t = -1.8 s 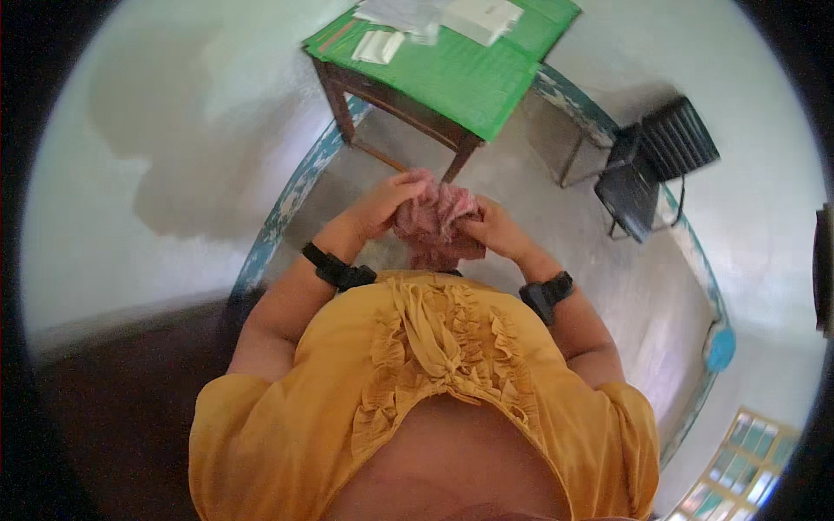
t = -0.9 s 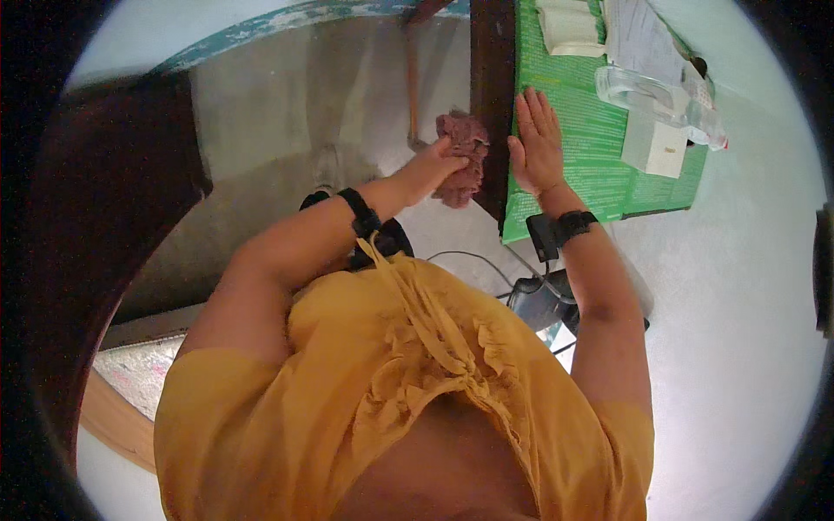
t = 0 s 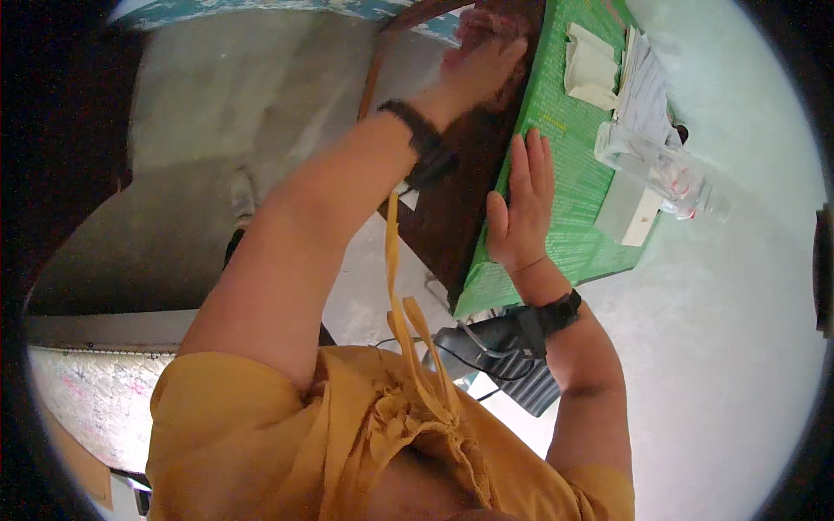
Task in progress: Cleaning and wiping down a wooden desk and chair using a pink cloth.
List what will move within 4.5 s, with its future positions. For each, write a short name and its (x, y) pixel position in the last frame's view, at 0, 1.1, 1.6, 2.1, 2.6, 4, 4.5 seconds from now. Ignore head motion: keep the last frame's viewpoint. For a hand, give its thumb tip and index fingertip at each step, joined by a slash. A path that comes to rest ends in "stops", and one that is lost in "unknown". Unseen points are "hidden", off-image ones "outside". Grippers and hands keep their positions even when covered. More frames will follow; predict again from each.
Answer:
pink cloth: (482, 39) (436, 227) (433, 228) (451, 148) outside (396, 209) (416, 42)
left hand: (508, 68)/(519, 47) (446, 282)/(455, 251) (441, 277)/(448, 267) (465, 185)/(473, 153) (501, 11)/outside (411, 166)/(415, 176) (444, 15)/(447, 42)
right hand: (488, 191)/(519, 138) (500, 183)/(525, 136) (498, 183)/(524, 137) (492, 190)/(523, 139) (483, 199)/(512, 144) (469, 184)/(503, 133) (470, 204)/(504, 143)

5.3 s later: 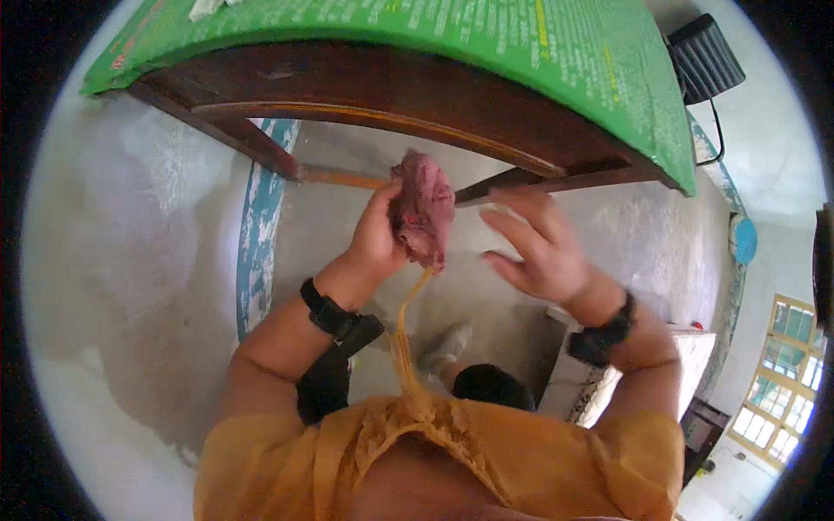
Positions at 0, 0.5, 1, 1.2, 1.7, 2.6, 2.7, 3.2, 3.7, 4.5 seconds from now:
pink cloth: (422, 208) (438, 184) (577, 226) (614, 163) (506, 172) (495, 158) (487, 173) (482, 182) (516, 180) (437, 198)
left hand: (396, 177)/(430, 175) (406, 150)/(427, 150) (467, 173)/(478, 175) (512, 195)/(533, 170) (524, 182)/(557, 169) (501, 201)/(502, 183) (490, 209)/(490, 192) (487, 229)/(499, 223) (502, 193)/(505, 152) (415, 182)/(419, 184)
right hand: (489, 260)/(486, 208) (470, 180)/(454, 165) (601, 266)/(609, 211) (570, 152)/(657, 164) (491, 171)/(524, 153) (481, 170)/(500, 148) (477, 189)/(491, 168) (473, 168)/(485, 157) (486, 160)/(511, 150) (428, 204)/(433, 187)

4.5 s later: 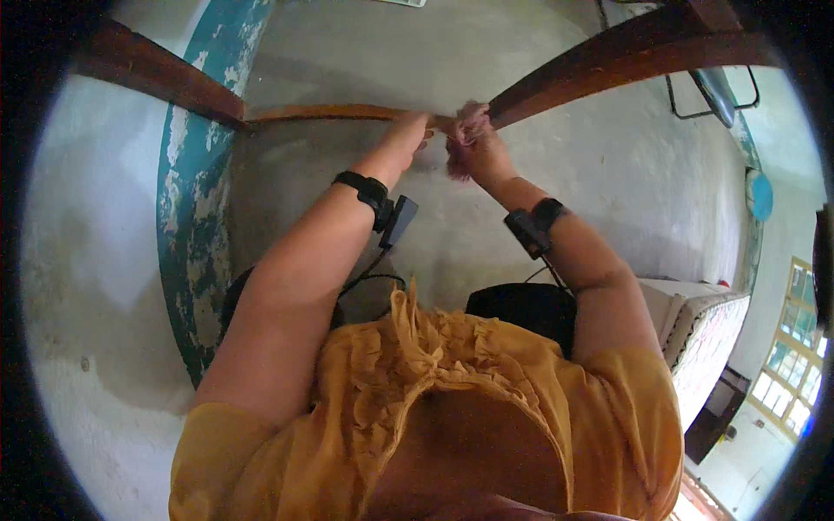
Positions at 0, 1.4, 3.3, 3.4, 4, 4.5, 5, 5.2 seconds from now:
pink cloth: (467, 134) (438, 116) (252, 125) (254, 125) (271, 116) (281, 127) (273, 44) outside
left hand: (433, 111)/(438, 116) (401, 113)/(410, 117) (260, 147)/(262, 157) (265, 141)/(266, 153) (253, 134)/(260, 139) (260, 134)/(269, 136) (210, 109)/(214, 107) (151, 67)/(137, 64)
right hand: (453, 143)/(459, 120) (416, 124)/(416, 107) (275, 118)/(269, 106) (278, 115)/(272, 102) (261, 111)/(270, 107) (291, 130)/(281, 110) (269, 39)/(281, 32) (160, 1)/outside

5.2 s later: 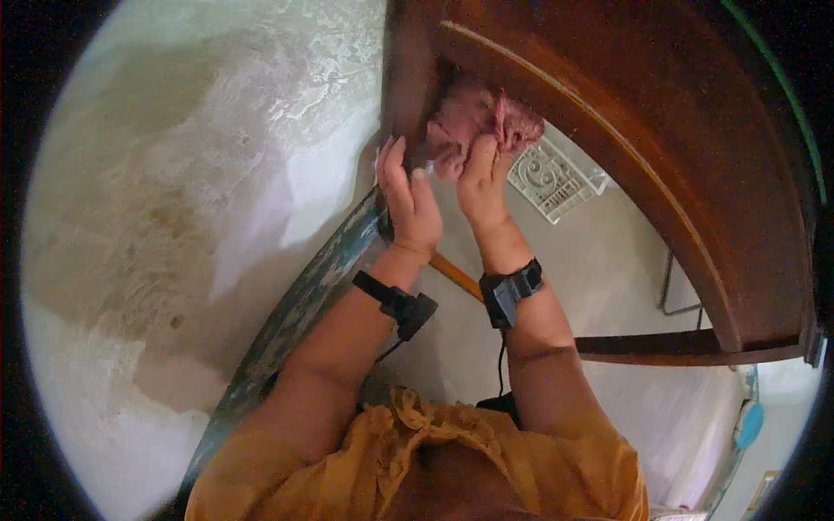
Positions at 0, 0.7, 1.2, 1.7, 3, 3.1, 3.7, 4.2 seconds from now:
pink cloth: (474, 125) (457, 154) (441, 158) outside (449, 191) (438, 187) (434, 197) (416, 123)
left hand: (414, 167)/(397, 142) (413, 150)/(398, 126) (438, 181)/(421, 148) (481, 4)/outside (454, 180)/(449, 152) (447, 168)/(441, 142) (414, 157)/(410, 129) (397, 128)/(375, 109)
right hand: (471, 134)/(459, 119) (404, 154)/(419, 128) (417, 178)/(435, 135) (453, 203)/(487, 131) (515, 154)/(514, 142) (511, 154)/(516, 138) (469, 214)/(448, 194) (420, 146)/(442, 110)

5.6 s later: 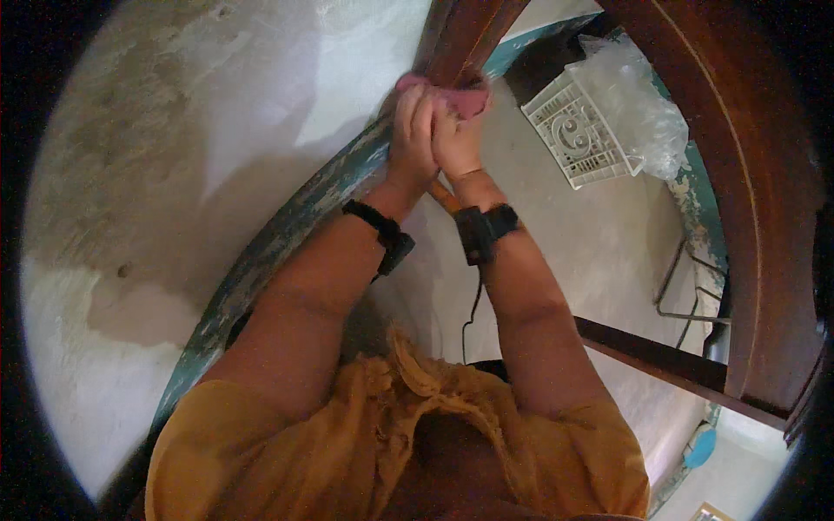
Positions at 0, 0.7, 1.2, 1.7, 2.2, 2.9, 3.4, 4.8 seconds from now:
pink cloth: (446, 98) (454, 99) (451, 132) (422, 159) (433, 138) outside (422, 126) (559, 22)
left hand: (449, 123)/(429, 91) (453, 112)/(414, 72) (436, 149)/(421, 127) (418, 181)/(421, 169) (439, 140)/(433, 129) (499, 36)/outside (441, 136)/(427, 120) (587, 28)/outside
right hand: (431, 96)/(478, 70) (447, 96)/(495, 67) (435, 137)/(453, 107) (424, 169)/(420, 161) (435, 139)/(438, 138) (461, 58)/(520, 2) (424, 159)/(428, 136) (537, 184)/(554, 125)

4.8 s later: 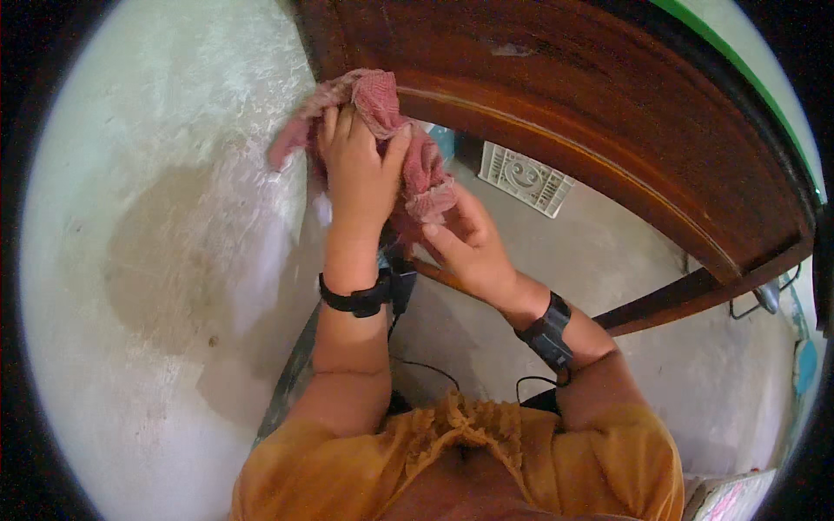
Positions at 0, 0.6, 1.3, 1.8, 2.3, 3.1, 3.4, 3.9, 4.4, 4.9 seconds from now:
pink cloth: (384, 137) (468, 128) (551, 155) (696, 264) (518, 143) (495, 139) (643, 216) (731, 213) (478, 75) (375, 139)
left hand: (403, 125)/(377, 96) (488, 134)/(470, 93) (549, 155)/(540, 127) (711, 297)/(714, 274) (512, 151)/(512, 133) (500, 136)/(489, 103) (634, 220)/(640, 196) (726, 246)/(772, 205) (450, 66)/(432, 14) (324, 134)/(341, 98)
right hand: (426, 227)/(422, 189) (462, 199)/(491, 143) (558, 222)/(552, 168) (704, 294)/(723, 267) (532, 195)/(507, 142) (511, 187)/(489, 118) (646, 256)/(650, 207) (681, 222)/(742, 187) (461, 120)/(447, 36) (370, 153)/(312, 111)

